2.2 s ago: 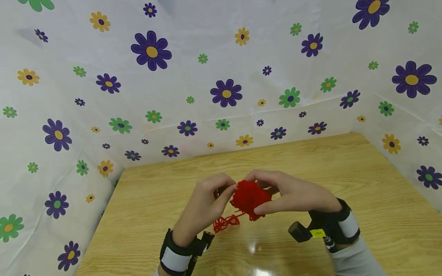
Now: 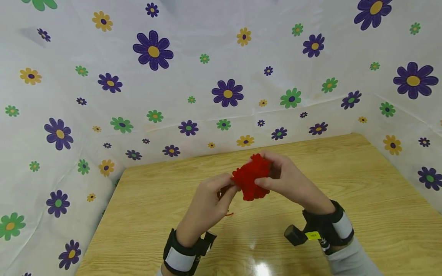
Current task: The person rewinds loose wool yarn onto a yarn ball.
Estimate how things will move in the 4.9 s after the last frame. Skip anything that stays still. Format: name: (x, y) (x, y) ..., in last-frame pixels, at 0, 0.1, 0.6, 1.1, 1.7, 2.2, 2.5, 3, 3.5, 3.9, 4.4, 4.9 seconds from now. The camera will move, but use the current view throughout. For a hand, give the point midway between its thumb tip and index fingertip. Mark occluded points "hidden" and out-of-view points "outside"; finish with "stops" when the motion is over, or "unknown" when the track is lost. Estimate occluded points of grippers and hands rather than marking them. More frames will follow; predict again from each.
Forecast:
red yarn ball with loose strand: (252, 178) (252, 182) (250, 190) (252, 180) (252, 166) (254, 179) (257, 189) (260, 185) (259, 169) (261, 165) (262, 161) (254, 174)
left hand: (234, 183) (230, 183) (229, 185) (232, 185) (242, 188) (236, 186) (235, 187) (231, 181) (238, 181) (239, 184) (247, 189) (239, 188)
right hand: (243, 170) (242, 174) (241, 184) (238, 177) (238, 163) (240, 176) (241, 186) (247, 177) (251, 161) (254, 157) (258, 156) (239, 172)

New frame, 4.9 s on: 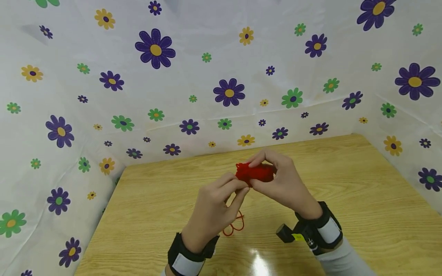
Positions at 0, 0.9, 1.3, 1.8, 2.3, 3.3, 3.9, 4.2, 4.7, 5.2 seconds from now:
red yarn ball with loose strand: (256, 173) (246, 198) (244, 202) (246, 185) (255, 160) (251, 159) (251, 159) (252, 158) (250, 174) (247, 184)
left hand: (241, 187) (226, 179) (225, 177) (225, 174) (238, 181) (241, 194) (239, 202) (230, 191) (224, 184) (221, 181)
right hand: (241, 172) (232, 191) (234, 192) (237, 172) (248, 157) (243, 158) (242, 156) (243, 156) (236, 170) (236, 180)

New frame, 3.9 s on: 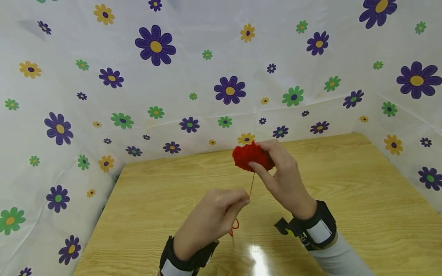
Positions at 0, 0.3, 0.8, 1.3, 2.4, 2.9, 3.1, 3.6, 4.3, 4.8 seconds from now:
red yarn ball with loose strand: (252, 157) (253, 156) (251, 172) (248, 183) (245, 207) (245, 201) (246, 197) (249, 181) (252, 162) (253, 164)
left hand: (240, 201) (231, 190) (225, 182) (221, 180) (229, 186) (229, 183) (230, 182) (231, 188) (240, 187) (236, 185)
right hand: (243, 155) (243, 155) (236, 169) (236, 178) (237, 197) (240, 192) (243, 188) (247, 174) (248, 160) (243, 162)

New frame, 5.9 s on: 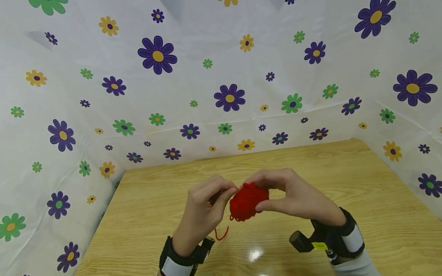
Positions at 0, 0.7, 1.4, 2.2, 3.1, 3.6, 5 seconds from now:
red yarn ball with loose strand: (249, 202) (251, 186) (254, 170) (255, 170) (253, 187) (253, 198) (244, 188)
left hand: (230, 188) (228, 184) (246, 195) (244, 196) (228, 184) (225, 182) (222, 180)
right hand: (241, 192) (249, 175) (253, 164) (245, 166) (239, 180) (240, 189) (240, 174)

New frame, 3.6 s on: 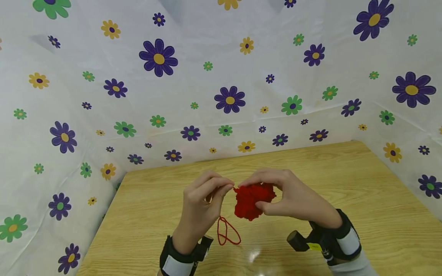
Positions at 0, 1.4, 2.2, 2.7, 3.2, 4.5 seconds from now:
red yarn ball with loose strand: (253, 199) (244, 189) (243, 181) (247, 178) (249, 176) (247, 197)
right hand: (240, 190) (241, 175) (233, 178) (235, 175) (242, 171) (237, 186)

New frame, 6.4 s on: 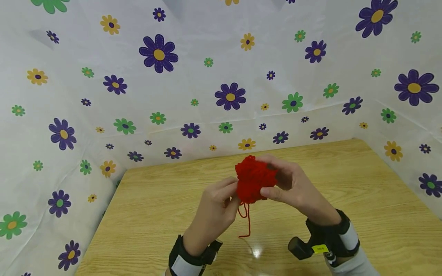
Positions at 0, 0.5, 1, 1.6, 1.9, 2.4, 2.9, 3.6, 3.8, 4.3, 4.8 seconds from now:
red yarn ball with loose strand: (255, 178) (258, 165) (256, 164) (256, 175) (255, 183) (256, 195) (254, 196) (257, 175) (261, 163) (263, 156) (260, 161)
left hand: (238, 186) (245, 195) (244, 196) (237, 190) (235, 189) (233, 187) (230, 184) (239, 187) (245, 190) (244, 194) (239, 191)
right hand: (245, 171) (249, 161) (245, 162) (243, 172) (241, 181) (243, 189) (242, 189) (251, 167) (256, 159) (258, 154) (253, 159)

